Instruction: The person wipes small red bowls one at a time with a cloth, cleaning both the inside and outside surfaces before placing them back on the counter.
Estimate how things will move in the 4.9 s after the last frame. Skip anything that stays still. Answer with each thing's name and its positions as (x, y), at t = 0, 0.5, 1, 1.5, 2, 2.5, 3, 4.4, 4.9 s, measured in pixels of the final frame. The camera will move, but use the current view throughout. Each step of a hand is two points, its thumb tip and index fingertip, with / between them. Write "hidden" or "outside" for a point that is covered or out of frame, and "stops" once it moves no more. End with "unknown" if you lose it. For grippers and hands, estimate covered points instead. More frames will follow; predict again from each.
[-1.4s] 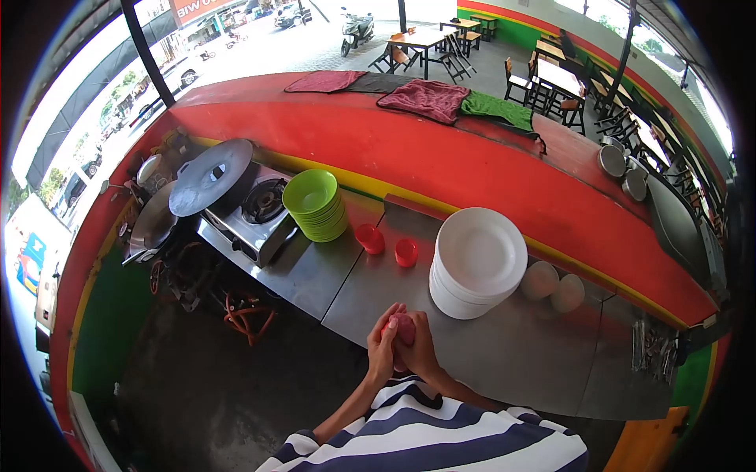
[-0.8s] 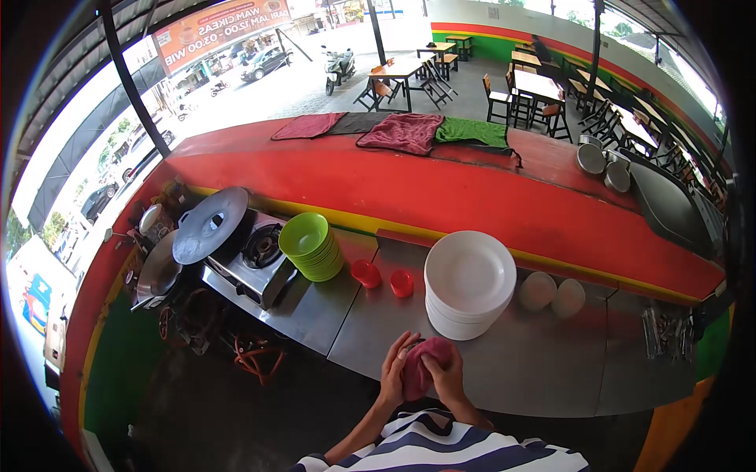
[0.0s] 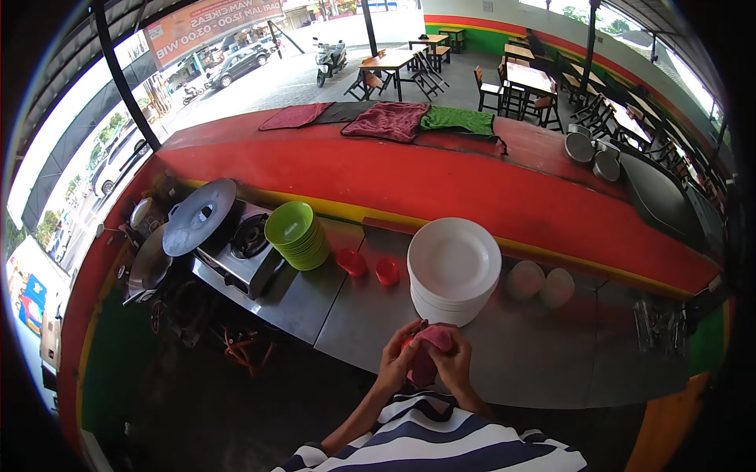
small red bowl: (410, 343) (423, 345) (416, 354) (407, 364) (408, 363) (409, 363) (399, 367) (411, 364) (416, 378)
pink cloth: (430, 350) (427, 379) (433, 366) (424, 378) (421, 376) (436, 378) (423, 374) (432, 363) (436, 375)
left hand: (415, 338)/(421, 321) (434, 341)/(443, 331) (419, 341)/(426, 317) (417, 360)/(436, 342) (415, 341)/(440, 336) (408, 337)/(414, 351) (387, 349)/(407, 355) (398, 344)/(410, 369) (407, 356)/(418, 377)
right hand: (425, 343)/(430, 330) (429, 360)/(422, 347) (418, 369)/(428, 346) (425, 386)/(419, 367) (410, 390)/(417, 366) (441, 382)/(440, 363) (406, 385)/(411, 370) (429, 357)/(425, 348) (436, 365)/(430, 360)

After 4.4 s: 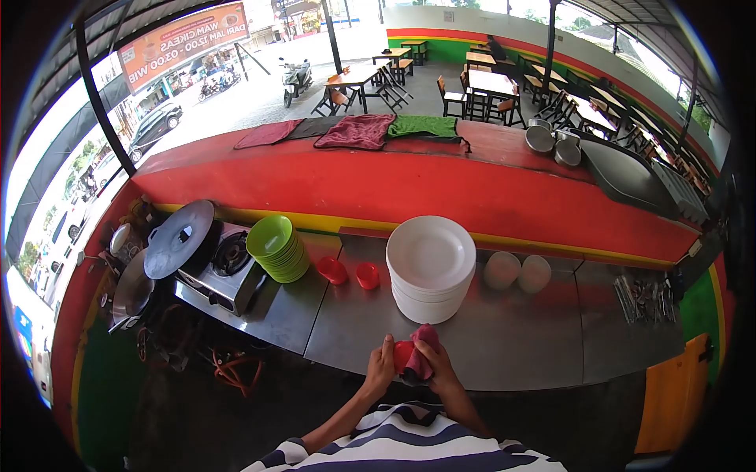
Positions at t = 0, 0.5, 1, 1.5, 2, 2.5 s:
small red bowl: (403, 354) (410, 368) (416, 372) (417, 376) (405, 375) (377, 332)
pink cloth: (423, 350) (428, 361) (437, 365) (437, 369) (426, 366) (402, 334)
left hand: (388, 335)/(402, 359) (398, 347)/(411, 367) (406, 349)/(416, 371) (413, 351)/(422, 372) (406, 349)/(415, 368) (364, 325)/(379, 323)
right hand: (420, 343)/(414, 337) (427, 351)/(421, 349) (435, 357)/(429, 352) (435, 361)/(432, 355) (421, 362)/(420, 355) (390, 334)/(403, 321)

